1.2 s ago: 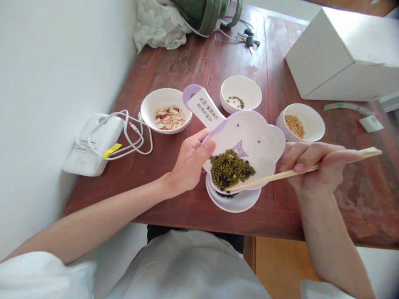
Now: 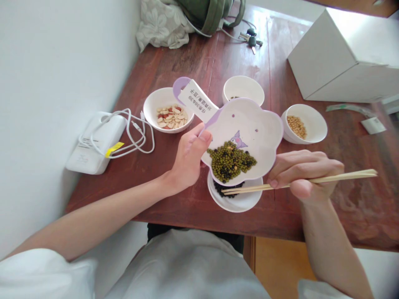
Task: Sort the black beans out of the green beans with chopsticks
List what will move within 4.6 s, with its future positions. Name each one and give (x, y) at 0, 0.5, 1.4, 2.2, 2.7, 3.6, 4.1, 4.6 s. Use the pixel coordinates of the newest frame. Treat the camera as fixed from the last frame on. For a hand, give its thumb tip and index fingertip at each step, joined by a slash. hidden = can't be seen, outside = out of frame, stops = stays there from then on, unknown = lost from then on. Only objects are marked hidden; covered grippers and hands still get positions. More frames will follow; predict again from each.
pair of wooden chopsticks: (300, 183) (298, 182) (298, 181) (298, 181) (313, 178) (313, 201) (311, 185) (311, 190)
left hand: (206, 129)/(214, 144) (207, 128)/(212, 145) (207, 129)/(210, 146) (209, 129)/(210, 146) (210, 127)/(208, 147) (206, 126)/(208, 145) stops
right hand: (296, 199)/(272, 190) (289, 196)/(270, 188) (288, 191)/(273, 189) (291, 192)/(276, 190) (316, 192)/(287, 186) (292, 232)/(274, 212) (335, 189)/(279, 201) (341, 198)/(280, 205)

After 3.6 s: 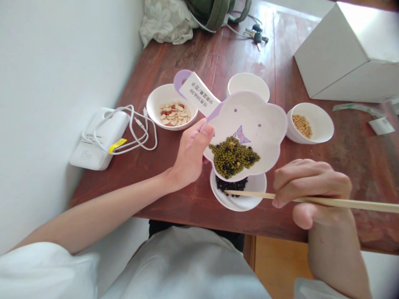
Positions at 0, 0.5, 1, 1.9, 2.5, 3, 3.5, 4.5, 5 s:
pair of wooden chopsticks: (318, 200) (316, 184) (316, 189) (317, 193) (317, 194) (318, 192) (345, 183) (327, 180) (324, 179)
right hand: (296, 231)/(277, 211) (343, 188)/(282, 200) (349, 197)/(283, 204) (335, 203)/(286, 207) (313, 201)/(291, 207) (315, 194)/(296, 208) outside/(366, 196) (393, 170)/(305, 190) (390, 164)/(307, 184)

